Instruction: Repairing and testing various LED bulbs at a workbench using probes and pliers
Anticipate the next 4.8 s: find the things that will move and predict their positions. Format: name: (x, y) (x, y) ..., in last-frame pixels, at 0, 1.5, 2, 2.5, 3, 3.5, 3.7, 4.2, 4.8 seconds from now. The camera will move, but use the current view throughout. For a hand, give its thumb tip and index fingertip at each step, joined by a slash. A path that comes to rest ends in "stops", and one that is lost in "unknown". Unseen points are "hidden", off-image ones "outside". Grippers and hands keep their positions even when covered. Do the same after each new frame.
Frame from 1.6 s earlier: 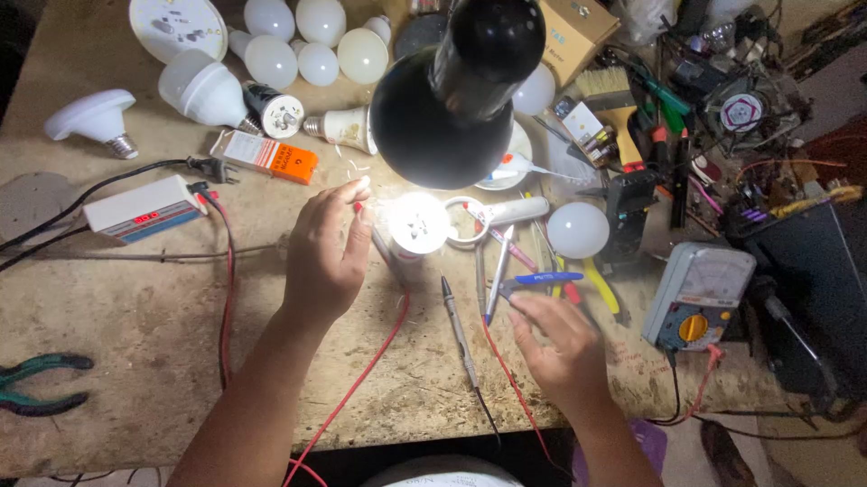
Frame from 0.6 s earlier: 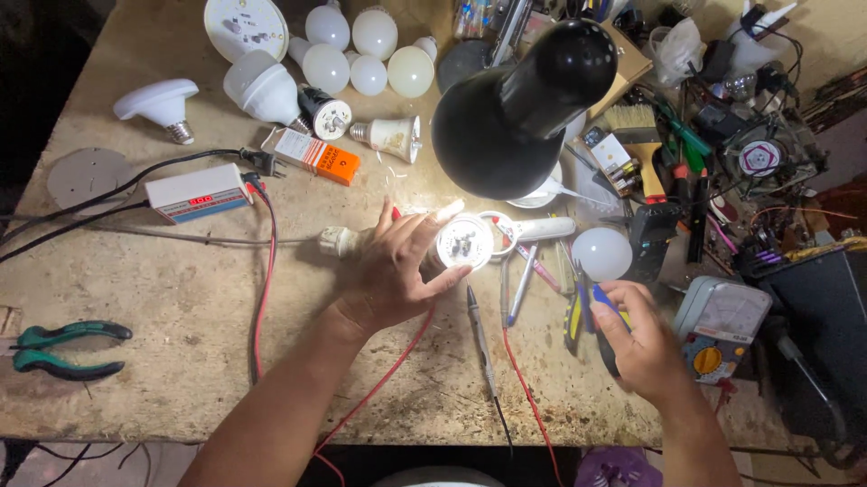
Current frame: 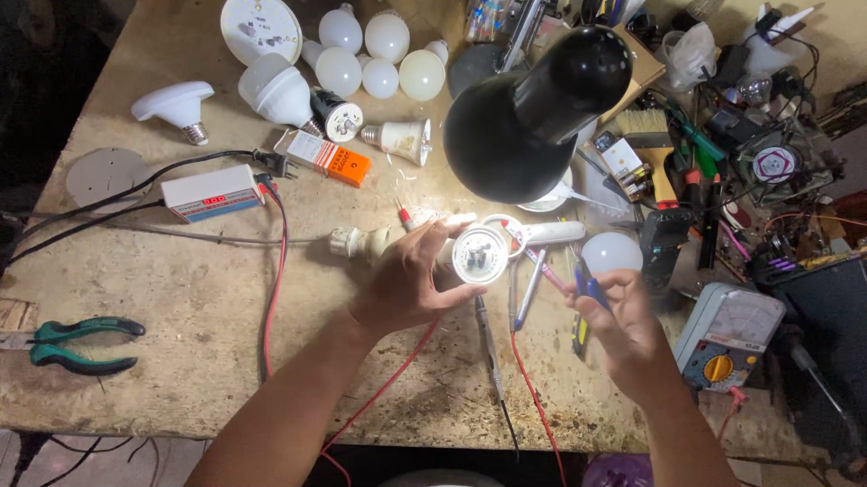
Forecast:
open white LED bulb with exposed board: (478, 256) (474, 223) (476, 228) (478, 230) (476, 229) (524, 307) (535, 316) (487, 255) (473, 238)
blue-handled flush cutters: (588, 287) (536, 218) (535, 222) (536, 219) (550, 223) (597, 290) (616, 311) (567, 285) (559, 294)
white cup-shaped bulb holder: hidden hidden hidden hidden hidden (506, 248) (505, 264) (449, 267) (438, 253)
left hand: (482, 290)/(470, 226) (480, 252)/(450, 192) (481, 257)/(455, 197) (481, 261)/(457, 197) (477, 263)/(452, 207) (526, 350)/(486, 279) (470, 310)/(508, 300) (491, 297)/(455, 243) (475, 273)/(439, 228)
right hand: (587, 310)/(600, 287) (523, 230)/(538, 205) (524, 232)/(539, 208) (524, 234)/(534, 213) (536, 239)/(547, 206) (582, 312)/(599, 279) (608, 327)/(628, 301) (562, 308)/(580, 275) (550, 313)/(563, 281)

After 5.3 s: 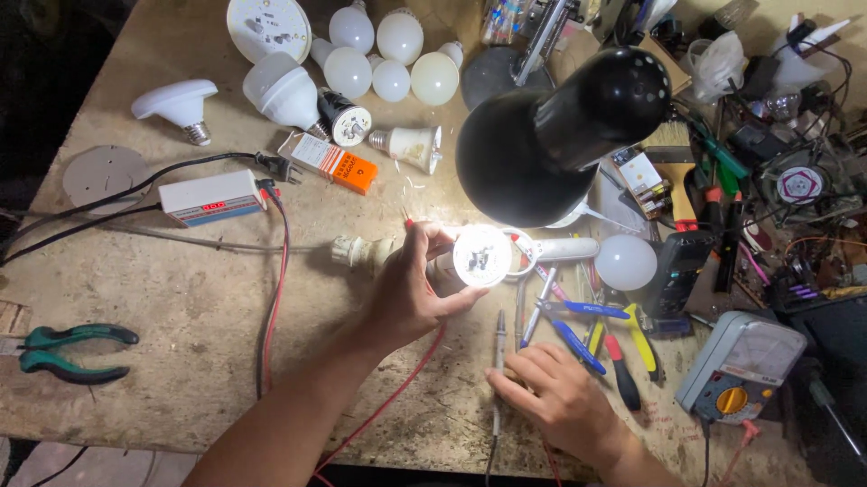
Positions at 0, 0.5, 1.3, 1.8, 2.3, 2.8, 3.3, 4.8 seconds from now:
grey test probe with black lead: (499, 368) (601, 255) (570, 271) (570, 268) (570, 268) (584, 271) (589, 279) (587, 273)
left hand: (484, 293)/(447, 243) (480, 284)/(449, 248) (489, 284)/(451, 253) (484, 284)/(449, 254) (485, 284)/(448, 254) (478, 289)/(443, 257) (488, 301)/(462, 255) (415, 240)/(407, 233)
right hand: (514, 383)/(493, 377) (574, 234)/(579, 218) (535, 258)/(537, 248) (539, 255)/(535, 248) (539, 255)/(537, 247) (557, 255)/(552, 248) (559, 263)/(550, 258) (558, 261)/(552, 255)

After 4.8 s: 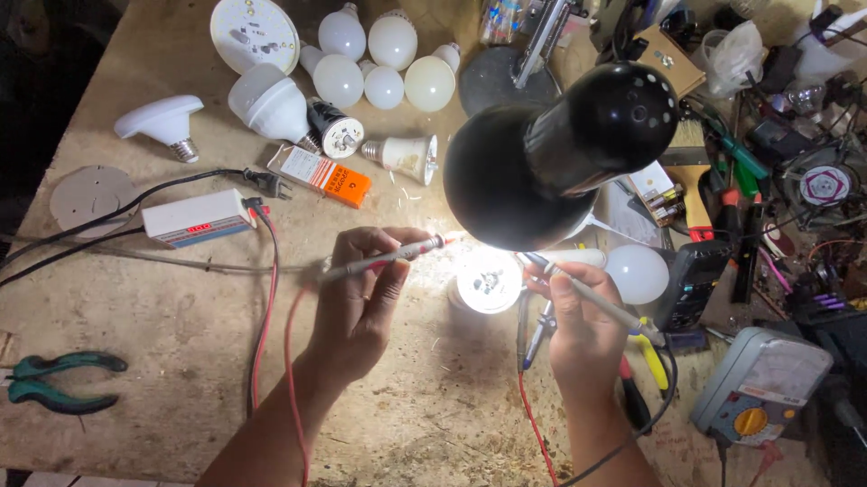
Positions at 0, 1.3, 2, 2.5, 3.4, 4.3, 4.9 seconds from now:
grey test probe with red tip and lead: (383, 258) (423, 274) (426, 296) (408, 278) (422, 300) (423, 299) (416, 295)
left hand: (402, 264)/(394, 256) (437, 282)/(438, 274) (444, 295)/(447, 285) (428, 286)/(428, 270) (438, 301)/(444, 290) (442, 302)/(446, 289) (433, 298)/(440, 287)
right hand: (558, 279)/(553, 271) (539, 287)/(537, 280) (547, 285)/(543, 282) (544, 289)/(540, 285) (541, 292)/(535, 289) (538, 290)/(535, 289) (545, 292)/(539, 289)

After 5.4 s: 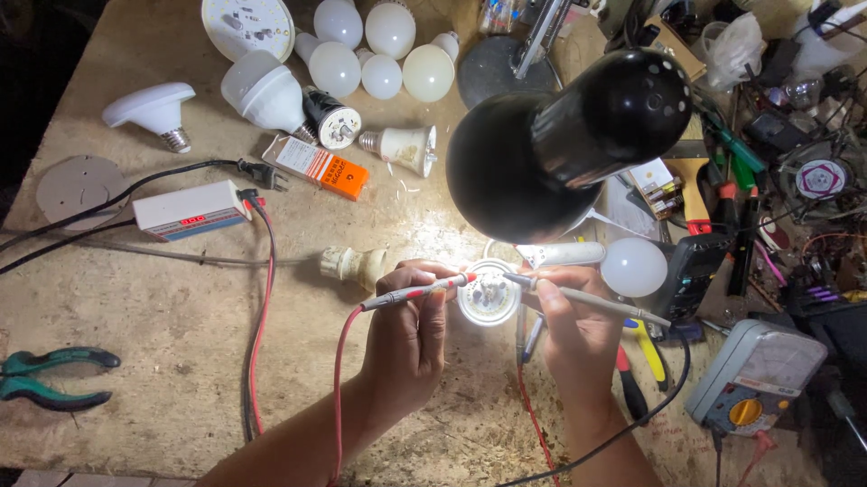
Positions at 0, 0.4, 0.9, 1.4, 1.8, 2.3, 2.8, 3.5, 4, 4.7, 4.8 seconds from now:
left hand: (436, 295)/(436, 283) (440, 295)/(444, 285) (440, 294)/(444, 285) (431, 290)/(455, 282) (434, 288)/(435, 276) (431, 288)/(437, 276) (433, 288)/(434, 276) (438, 291)/(441, 281) (441, 291)/(439, 281) (430, 290)/(431, 284) (432, 293)/(430, 288)

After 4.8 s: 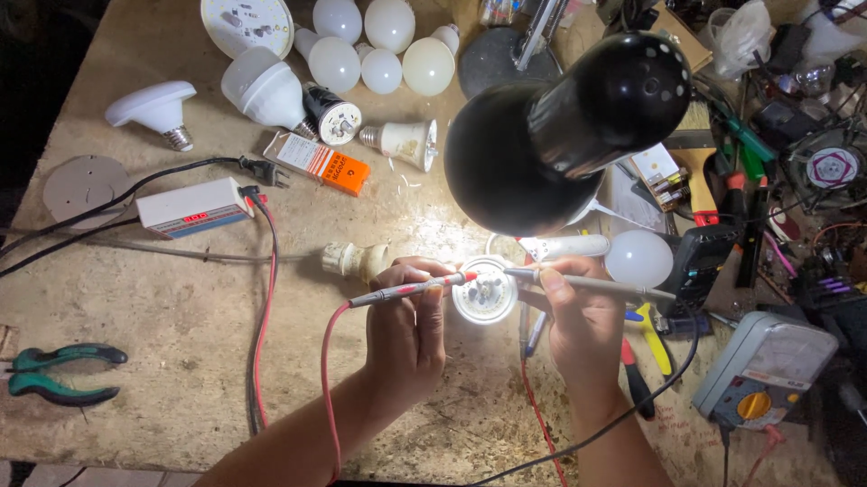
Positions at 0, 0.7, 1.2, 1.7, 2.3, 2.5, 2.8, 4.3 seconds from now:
blue-handled flush cutters: hidden hidden hidden hidden hidden hidden (631, 316) (592, 329)
grey test probe with black lead: (589, 284) (589, 289) (587, 287) (589, 286) (585, 284) (585, 284) (585, 283) (507, 410)
grey test probe with red tip and lead: (410, 288) (419, 293) (422, 296) (412, 290) (410, 289) (410, 290) (416, 289) (421, 246)
left hand: (432, 288)/(430, 283) (441, 291)/(443, 289) (446, 292)/(441, 284) (435, 287)/(436, 285) (434, 289)/(432, 283) (435, 290)/(431, 283) (436, 289)/(431, 281) (418, 277)/(442, 225)
right hand: (547, 277)/(541, 275) (545, 279)/(539, 279) (541, 274)/(540, 274) (544, 277)/(540, 275) (541, 274)/(533, 276) (541, 274)/(535, 276) (542, 274)/(535, 275) (582, 358)/(604, 346)

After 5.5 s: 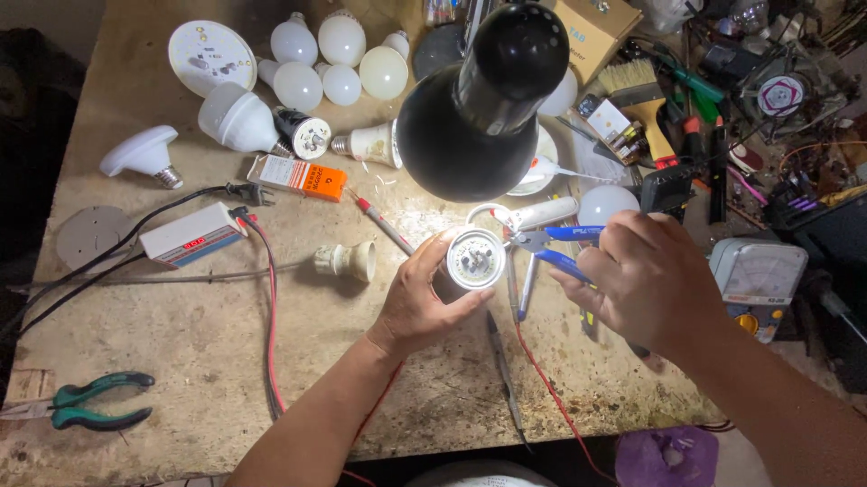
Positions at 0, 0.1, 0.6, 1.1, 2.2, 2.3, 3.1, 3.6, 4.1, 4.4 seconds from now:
open white LED bulb with exposed board: (474, 260) (476, 261) (470, 259) (471, 256) (476, 261) (478, 264) (460, 255) (443, 241) (444, 243) (317, 219)
blue-handled flush cutters: (555, 248) (547, 245) (532, 233) (526, 234) (531, 241) (552, 242) (575, 302) stops
white cup-shaped bulb holder: (448, 280) (450, 282) (445, 281) (446, 279) (450, 285) (447, 284) (433, 273) (419, 265) (417, 268) (433, 255)
left hand: (490, 288)/(472, 243) (492, 291)/(475, 241) (492, 287)/(467, 231) (493, 286)/(465, 235) (494, 290)/(472, 240) (478, 284)/(479, 241) (482, 285)/(447, 244) (471, 268)/(429, 219) (472, 273)/(427, 218) (359, 236)/(326, 191)
right hand: (553, 272)/(602, 273) (546, 276)/(588, 267) (531, 268)/(559, 244) (525, 263)/(572, 253) (527, 266)/(571, 260) (549, 271)/(577, 258) (570, 326)/(589, 320) unknown

